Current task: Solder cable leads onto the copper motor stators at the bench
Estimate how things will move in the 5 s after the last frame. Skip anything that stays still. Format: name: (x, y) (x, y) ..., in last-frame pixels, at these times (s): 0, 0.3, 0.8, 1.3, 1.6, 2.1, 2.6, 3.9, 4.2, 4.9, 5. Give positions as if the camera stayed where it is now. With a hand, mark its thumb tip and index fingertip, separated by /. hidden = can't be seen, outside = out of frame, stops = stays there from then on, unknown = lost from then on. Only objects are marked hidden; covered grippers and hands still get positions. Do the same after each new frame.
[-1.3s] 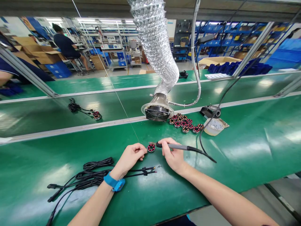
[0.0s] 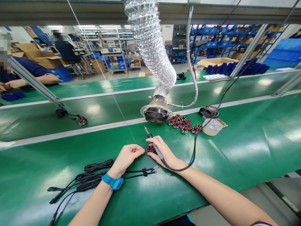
gray soldering iron: (156, 148) (155, 147) (151, 152) (165, 150) (196, 140) (189, 138) (174, 157) (165, 153) (165, 152) (159, 150) (157, 149)
copper motor stator: (151, 149) (151, 149) (144, 143) (139, 138) (133, 131) stops
copper motor stator: hidden hidden hidden hidden hidden hidden (163, 156) (157, 151) (157, 150) (152, 151) (151, 151)
bundled black cable: (99, 166) (99, 166) (108, 164) (93, 168) (93, 168) (102, 168) (93, 151) (88, 153) (83, 144) stops
bundled black cable: (90, 177) (90, 177) (90, 177) (90, 177) (90, 177) (90, 177) (90, 177) (95, 179) (92, 150) stops
left hand: (146, 150)/(143, 154) (147, 150)/(145, 154) (152, 151)/(146, 157) (136, 138)/(137, 139) (120, 129)/(123, 131) (93, 173)/(99, 166) (95, 145)/(95, 145) (93, 179)/(91, 182) (78, 147)/(76, 147) (151, 146)/(149, 152) (148, 146)/(147, 152)
right hand: (150, 153)/(146, 141) (150, 153)/(145, 141) (149, 153)/(142, 144) (162, 147)/(156, 141) (191, 135)/(187, 130) (182, 137)/(183, 132) (169, 158)/(164, 155) (159, 154)/(157, 149) (160, 153)/(157, 149) (157, 155)/(150, 149) (156, 155)/(149, 149)

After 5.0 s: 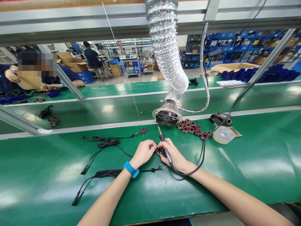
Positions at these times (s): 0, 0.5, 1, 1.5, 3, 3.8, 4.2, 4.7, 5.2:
bundled black cable: (109, 144) (109, 144) (109, 144) (109, 144) (109, 144) (112, 146) (117, 150) stops
left hand: (158, 146)/(156, 151) (155, 149)/(152, 153) (157, 149)/(151, 154) (153, 142)/(151, 145) (157, 148)/(153, 154) (146, 156)/(144, 158) (152, 152)/(154, 152) (156, 149)/(155, 150) (156, 154)/(155, 156)
right hand: (164, 155)/(158, 148) (162, 155)/(158, 147) (162, 154)/(159, 147) (161, 155)/(159, 148) (161, 154)/(159, 148) (161, 153)/(160, 146) (160, 152)/(159, 143) (156, 149)/(157, 141) (154, 149)/(152, 146)

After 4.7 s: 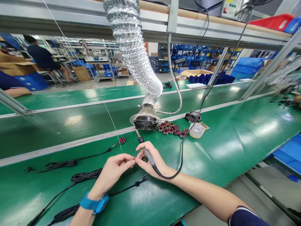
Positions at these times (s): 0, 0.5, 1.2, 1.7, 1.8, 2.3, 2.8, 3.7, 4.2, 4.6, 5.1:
gray soldering iron: (147, 153) (145, 158) (149, 161) (151, 155) (155, 153) (159, 153) (160, 152) (160, 153) (159, 154) (149, 155) (142, 158)
bundled black cable: (87, 176) (82, 180) (73, 187) (87, 175) (88, 175) (90, 173) (90, 173) (90, 173) (90, 173) (89, 173) (87, 175)
left hand: (137, 160)/(137, 162) (139, 166)/(138, 168) (136, 167)/(136, 170) (135, 162)/(133, 166) (135, 160)/(133, 165) (135, 159)/(134, 164) stops
right hand: (138, 160)/(138, 151) (135, 162)/(133, 158) (138, 162)/(138, 157) (144, 154)/(140, 149) (147, 149)/(144, 140) (149, 150)/(145, 155) (150, 149)/(145, 155) (150, 150)/(145, 154) (149, 150)/(144, 153) (142, 153)/(136, 149) (137, 158)/(130, 153)

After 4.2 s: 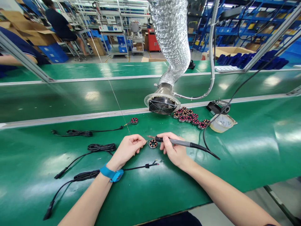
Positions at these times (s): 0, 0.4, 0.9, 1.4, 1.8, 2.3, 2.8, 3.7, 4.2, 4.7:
gray soldering iron: (175, 142) (163, 141) (155, 142) (156, 144) (157, 146) (177, 142) (174, 142) (177, 141) (160, 144) (157, 145)
right hand: (164, 136)/(157, 138) (155, 137)/(150, 132) (150, 141)/(142, 135) (151, 142)/(144, 136) (152, 142)/(144, 136) (166, 138)/(161, 143) (163, 138)/(159, 143) (165, 135)/(160, 138) (153, 141)/(147, 134) (152, 144)/(144, 138)

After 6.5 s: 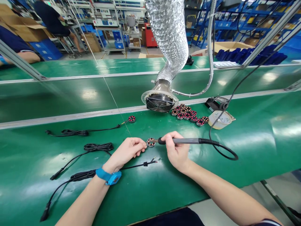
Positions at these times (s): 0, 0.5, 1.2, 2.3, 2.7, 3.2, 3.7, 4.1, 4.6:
gray soldering iron: (179, 141) (176, 147) (178, 145) (157, 138) (158, 138) (157, 138) (156, 137) (146, 129) (170, 145)
copper motor stator: (151, 143) (151, 143) (151, 143) (151, 140) (152, 140) (152, 139) (148, 136) (142, 128) (139, 125)
bundled black cable: (99, 148) (99, 147) (99, 148) (96, 148) (95, 149) (96, 149) (97, 151) (83, 144) (72, 143)
left hand: (147, 144)/(146, 149) (148, 144)/(146, 149) (147, 145)/(146, 150) (145, 140)/(142, 146) (144, 141)/(141, 144) (146, 141)/(145, 143) (101, 134)/(107, 137) (80, 147)/(81, 144) (133, 158)/(134, 164)
right hand: (167, 135)/(162, 141) (164, 140)/(158, 148) (167, 138)/(160, 145) (153, 144)/(147, 131) (152, 143)/(147, 131) (151, 143)/(148, 130) (149, 139)/(146, 130) (141, 131)/(137, 122) (165, 140)/(160, 137)

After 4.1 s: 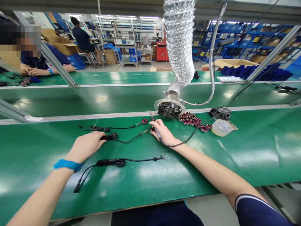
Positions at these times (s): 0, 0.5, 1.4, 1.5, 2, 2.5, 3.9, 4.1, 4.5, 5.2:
gray soldering iron: (157, 130) (176, 144) (185, 143) (170, 144) (164, 140) (163, 139) (164, 139) (168, 136) (169, 135) (165, 138)
copper motor stator: hidden hidden (181, 140) (166, 142) (157, 140) (157, 139) (157, 140) (159, 138) (159, 137) (159, 140)
bundled black cable: (108, 137) (101, 135) stops
left hand: (105, 139)/(104, 138) (148, 148)/(147, 157) (159, 143)/(157, 150) (156, 139)/(155, 143) (156, 142)/(156, 138) (156, 137)/(155, 135) (155, 135)/(153, 139) (156, 139)/(151, 140) (157, 141)/(154, 142) (155, 134)/(151, 140)
right hand: (152, 132)/(149, 124) (172, 139)/(169, 137) (183, 142)/(178, 137) (169, 145)/(163, 140) (157, 146)/(157, 135) (155, 145)/(156, 132) (157, 145)/(156, 133) (158, 141)/(160, 131) (158, 140)/(162, 130) (159, 145)/(158, 133)

